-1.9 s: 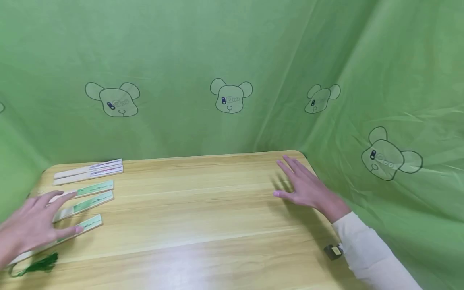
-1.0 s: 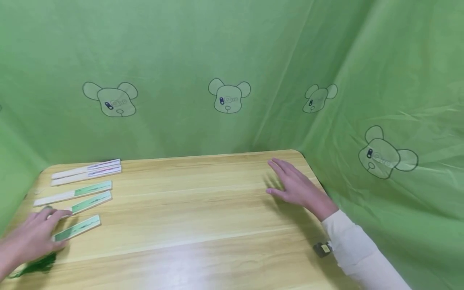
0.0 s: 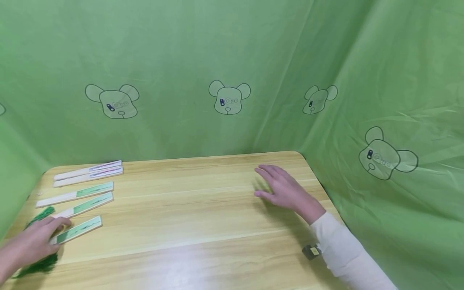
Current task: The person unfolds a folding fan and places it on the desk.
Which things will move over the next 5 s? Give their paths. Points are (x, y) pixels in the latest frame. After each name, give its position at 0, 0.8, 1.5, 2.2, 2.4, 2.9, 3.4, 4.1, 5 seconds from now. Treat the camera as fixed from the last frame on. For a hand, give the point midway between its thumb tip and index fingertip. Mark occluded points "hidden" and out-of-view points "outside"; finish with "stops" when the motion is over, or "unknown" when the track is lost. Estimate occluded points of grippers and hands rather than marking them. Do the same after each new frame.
green folding fan with tassel: (58, 239) (60, 240) (63, 240) (73, 238) (77, 236) (87, 232) (95, 227) (111, 217) (133, 210)
left hand: (81, 234) (83, 234) (85, 236) (97, 232) (101, 230) (111, 225) (118, 221) (132, 212) (153, 205)
right hand: (266, 180) (251, 184) (241, 194) (235, 196) (232, 197) (226, 198) (221, 199) (215, 199) (210, 196)

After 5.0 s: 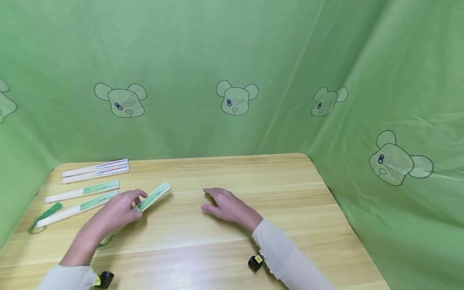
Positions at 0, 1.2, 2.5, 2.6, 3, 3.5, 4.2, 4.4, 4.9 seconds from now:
green folding fan with tassel: (138, 209) (166, 203) (191, 200) (192, 200) (198, 203) (204, 205) (204, 211) stops
left hand: (157, 204) (185, 199) (208, 195) (209, 195) (213, 197) (214, 204) (214, 215) stops
right hand: (215, 196) (206, 197) (213, 191) (214, 190) (218, 191) (223, 191) (222, 198) (219, 206) (217, 215)

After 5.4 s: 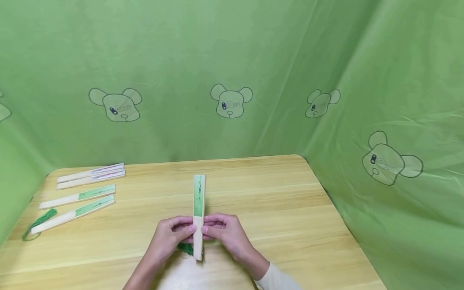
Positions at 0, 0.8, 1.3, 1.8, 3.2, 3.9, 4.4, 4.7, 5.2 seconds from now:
green folding fan with tassel: (199, 217) (199, 215) (198, 212) (198, 208) (197, 200) (198, 195) (198, 193) (199, 190) (199, 188)
left hand: (209, 222) (207, 222) (204, 220) (201, 219) (191, 212) (189, 211) stops
right hand: (213, 224) (214, 224) (217, 222) (220, 219) (225, 212) (228, 208) (229, 207) stops

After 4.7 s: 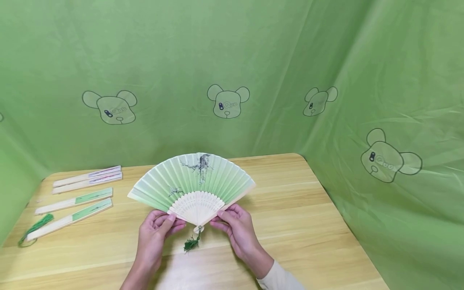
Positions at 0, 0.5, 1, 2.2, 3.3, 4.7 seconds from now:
green folding fan with tassel: (196, 192) (197, 189) (196, 187) (193, 183) (202, 181) (221, 184)
left hand: (187, 214) (187, 211) (185, 210) (178, 206) (165, 207) (185, 204)
right hand: (229, 207) (231, 207) (231, 206) (238, 201) (249, 196) (274, 195)

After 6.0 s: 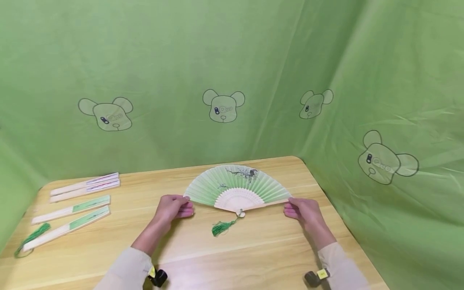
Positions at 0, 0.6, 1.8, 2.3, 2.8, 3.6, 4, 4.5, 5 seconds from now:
green folding fan with tassel: (239, 189) (252, 185) (274, 181) (278, 178) stops
left hand: (201, 198) (215, 191) (238, 183) (243, 179) (245, 176) (245, 176) (245, 177) (246, 180) (234, 194)
right hand: (299, 199) (313, 202) (336, 210) (337, 208) (338, 207) (337, 207) stops

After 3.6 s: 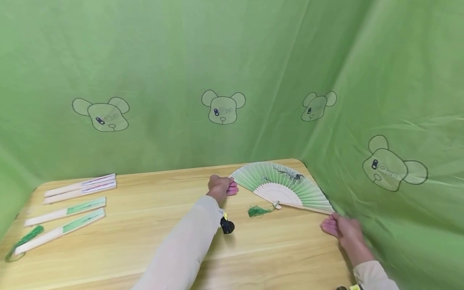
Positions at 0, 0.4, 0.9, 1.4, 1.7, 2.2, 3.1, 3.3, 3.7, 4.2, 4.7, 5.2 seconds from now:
left hand: (244, 179) (245, 180) (245, 184) (233, 198) (225, 207) (216, 218) (175, 223) (166, 222) (151, 223) (129, 219) (108, 218) (95, 222)
right hand: (339, 213) (340, 213) (338, 212) (336, 213) (337, 214) (315, 212) (288, 204) (284, 204) (279, 205) (270, 209) (267, 211) (263, 214)

